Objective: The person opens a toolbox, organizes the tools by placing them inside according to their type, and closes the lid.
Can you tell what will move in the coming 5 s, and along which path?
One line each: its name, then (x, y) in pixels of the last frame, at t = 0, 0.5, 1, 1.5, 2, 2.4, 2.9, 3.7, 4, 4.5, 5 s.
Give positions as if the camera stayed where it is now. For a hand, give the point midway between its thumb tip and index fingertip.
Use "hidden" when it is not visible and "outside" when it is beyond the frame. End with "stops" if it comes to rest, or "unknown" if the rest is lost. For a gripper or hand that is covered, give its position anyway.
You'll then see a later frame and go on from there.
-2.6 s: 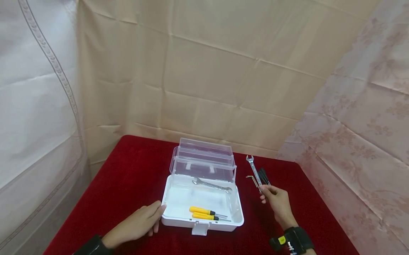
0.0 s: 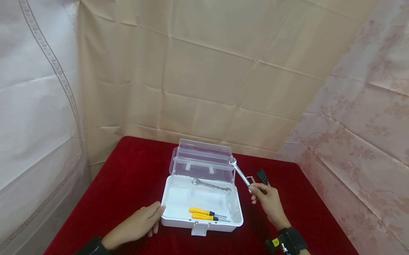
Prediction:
silver open-end wrench: (242, 175) (238, 175) (234, 176) (230, 179) (226, 179) (225, 180) (222, 179) (215, 178) (213, 178) (211, 180) (211, 180)
right hand: (251, 187) (249, 187) (245, 187) (243, 188) (240, 187) (238, 186) (236, 184) (230, 180) (229, 184) (248, 182) (270, 191)

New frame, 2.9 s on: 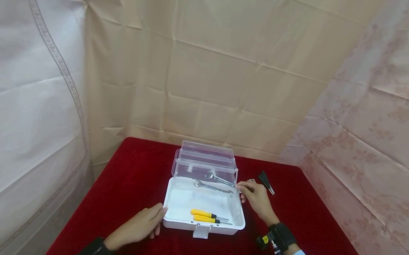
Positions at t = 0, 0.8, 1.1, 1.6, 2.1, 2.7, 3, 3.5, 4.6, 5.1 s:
silver open-end wrench: (224, 181) (217, 180) (216, 180) stops
right hand: (238, 187) (232, 183) (231, 186) (250, 184) (272, 194) (272, 196) (270, 194) (269, 195) (276, 200) (276, 199)

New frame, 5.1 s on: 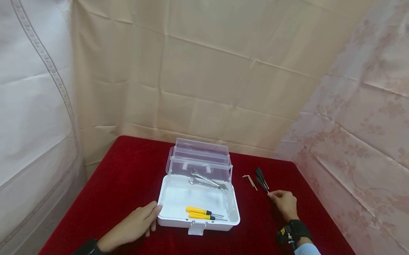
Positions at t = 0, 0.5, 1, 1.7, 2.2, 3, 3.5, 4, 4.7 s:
small black-handled screwdriver: (262, 183) (260, 180) (258, 176) (257, 172) (255, 169) (251, 164) (249, 162) (246, 161) (243, 156)
right hand: (271, 194) (267, 189) (266, 185) (264, 180) (262, 177) (259, 172) (257, 171) (254, 169) (251, 165)

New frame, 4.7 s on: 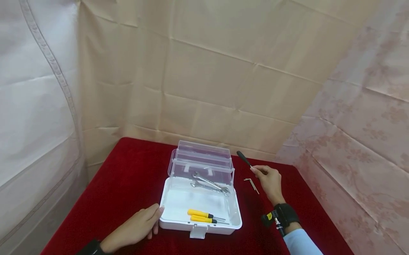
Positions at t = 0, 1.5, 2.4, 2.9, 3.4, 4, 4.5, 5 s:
small black-handled screwdriver: (245, 159) (229, 153) (218, 153) (214, 155) stops
right hand: (253, 168) (239, 160) (229, 157) (229, 156) (261, 186) (267, 193) (272, 192) (276, 194)

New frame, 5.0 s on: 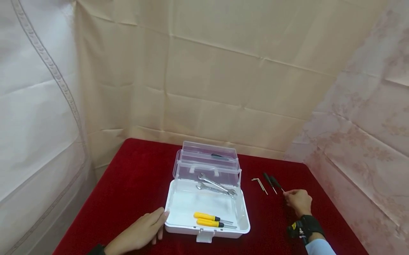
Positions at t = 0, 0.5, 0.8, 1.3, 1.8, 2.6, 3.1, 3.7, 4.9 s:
small black-handled screwdriver: (277, 183) (279, 180) (277, 178) (275, 175) (272, 173) (267, 168) (264, 167) (259, 162) (243, 154)
right hand: (286, 195) (287, 192) (285, 190) (284, 188) (281, 185) (277, 180) (273, 177) (269, 173) (254, 164)

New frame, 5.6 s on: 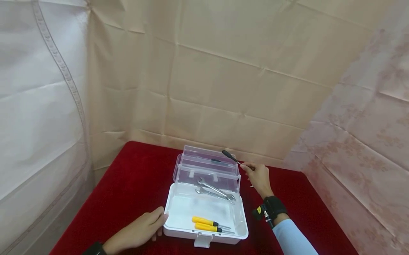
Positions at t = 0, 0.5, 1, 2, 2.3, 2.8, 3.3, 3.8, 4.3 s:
small black-handled screwdriver: (231, 157) (224, 156) (220, 159) (216, 157) stops
right hand: (242, 165) (237, 163) (235, 163) (253, 176) (266, 196) (274, 201) (278, 205) (280, 203) (282, 203)

